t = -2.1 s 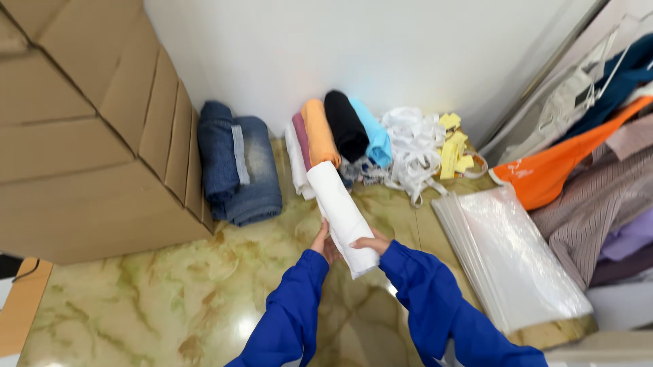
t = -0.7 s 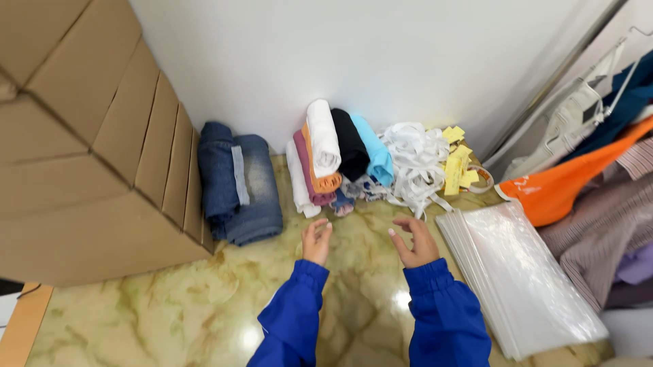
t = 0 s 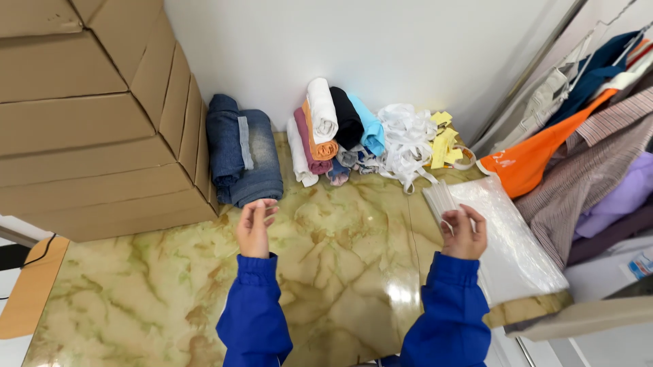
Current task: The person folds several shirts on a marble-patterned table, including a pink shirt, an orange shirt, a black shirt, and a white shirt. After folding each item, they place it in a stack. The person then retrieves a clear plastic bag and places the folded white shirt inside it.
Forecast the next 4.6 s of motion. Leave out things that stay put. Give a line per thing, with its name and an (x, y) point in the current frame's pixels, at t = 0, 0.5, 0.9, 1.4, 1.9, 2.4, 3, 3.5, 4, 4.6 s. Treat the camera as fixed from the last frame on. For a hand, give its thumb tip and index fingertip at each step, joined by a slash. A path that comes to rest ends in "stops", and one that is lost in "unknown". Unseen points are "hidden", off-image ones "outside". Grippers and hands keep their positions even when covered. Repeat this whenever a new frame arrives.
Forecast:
clear plastic zip bag: (502, 240) (502, 240) (502, 240) (502, 240) (504, 225) (415, 225) (324, 255) (311, 260) (270, 263) (262, 271)
left hand: (260, 203)/(269, 203) (279, 213)/(289, 214) (347, 235)/(353, 236) (426, 224)/(431, 225) (441, 227)/(447, 229) (403, 232)/(391, 237) (303, 269)/(294, 259) (300, 275)/(292, 270) (269, 254)/(286, 252) (199, 283)/(185, 288)
right hand: (459, 212)/(464, 207) (486, 250)/(485, 240) (499, 262)/(500, 253) (466, 260)/(471, 255) (458, 249)/(462, 249) (394, 251)/(393, 242) (362, 264)/(370, 252) (347, 273)/(361, 263) (301, 267)/(302, 258) (352, 260)/(359, 253)

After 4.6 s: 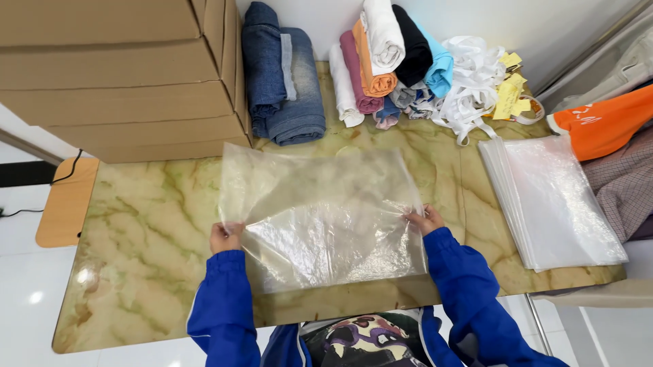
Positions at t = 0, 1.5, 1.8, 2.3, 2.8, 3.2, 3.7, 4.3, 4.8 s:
rolled white shirt: (383, 33) (383, 33) (383, 33) (383, 33) (383, 33) (377, 30) (400, 144) (428, 200) (429, 209)
clear plastic zip bag: (324, 219) (303, 214) (293, 223) (292, 212) (278, 199) (274, 179) (288, 213) (300, 223) (298, 224)
left hand: (244, 223)/(230, 226) (375, 195)/(377, 201) (353, 193)/(347, 194) (331, 169)/(329, 172) (344, 168)/(337, 176) (339, 162)/(329, 173) (348, 184)/(342, 191) (365, 202)/(362, 208) (366, 206)/(360, 210)
right hand: (407, 215)/(415, 209) (380, 204)/(379, 185) (389, 201)/(386, 186) (377, 195)/(384, 182) (361, 83)/(393, 41) (374, 67)/(379, 37) (410, 179)/(428, 161) (434, 219)/(445, 214) (431, 194)/(447, 201)

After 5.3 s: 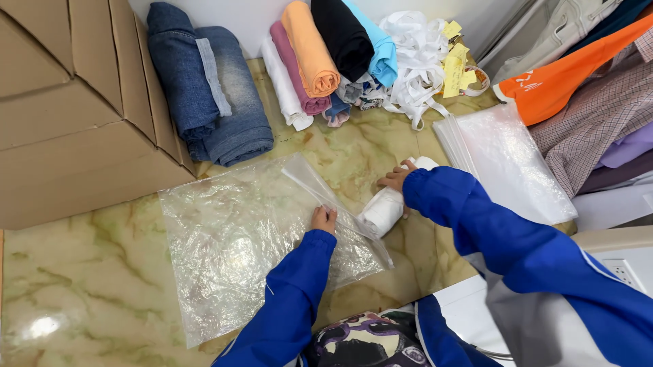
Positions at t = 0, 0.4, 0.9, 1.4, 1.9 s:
rolled white shirt: (395, 198) (405, 212) (391, 209) (382, 227) (358, 216)
clear plastic zip bag: (265, 247) (266, 251) (272, 248) (276, 254) (312, 253)
left hand: (332, 206)/(331, 213) (341, 205)/(340, 210) (360, 215)/(353, 217) (352, 202)/(344, 210) (426, 232)/(413, 236)
right hand: (390, 195)/(375, 184) (400, 222)/(413, 202) (386, 213)/(389, 203) (379, 228)/(386, 212) (368, 240)/(367, 227)

